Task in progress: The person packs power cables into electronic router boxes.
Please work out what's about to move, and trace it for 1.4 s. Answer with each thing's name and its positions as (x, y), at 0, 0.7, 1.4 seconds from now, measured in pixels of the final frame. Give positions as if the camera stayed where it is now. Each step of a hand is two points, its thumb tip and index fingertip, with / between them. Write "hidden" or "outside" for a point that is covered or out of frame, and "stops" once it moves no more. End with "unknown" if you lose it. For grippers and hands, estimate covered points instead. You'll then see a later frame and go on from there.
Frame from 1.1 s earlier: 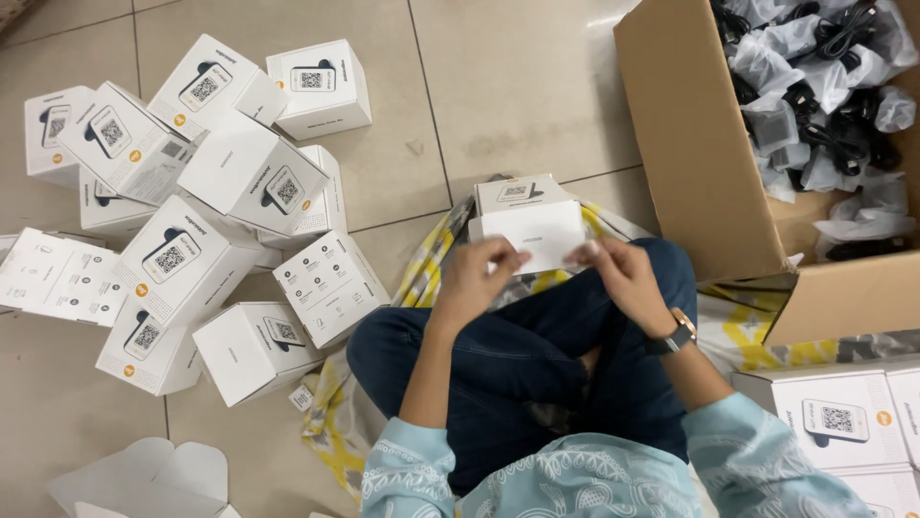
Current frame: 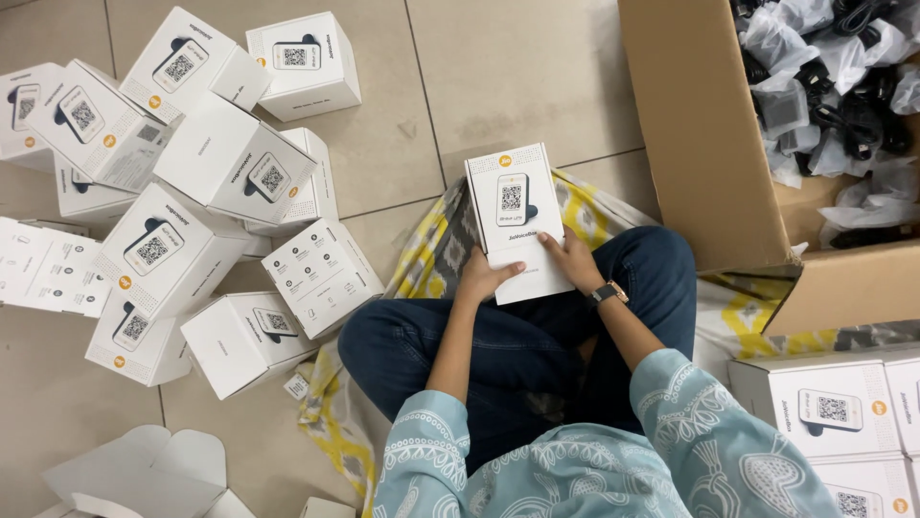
left hand: (525, 267)/(504, 246) (516, 267)/(481, 231) (497, 232)/(481, 234)
right hand: (540, 234)/(555, 228) (531, 259)/(555, 230) (544, 233)/(553, 234)

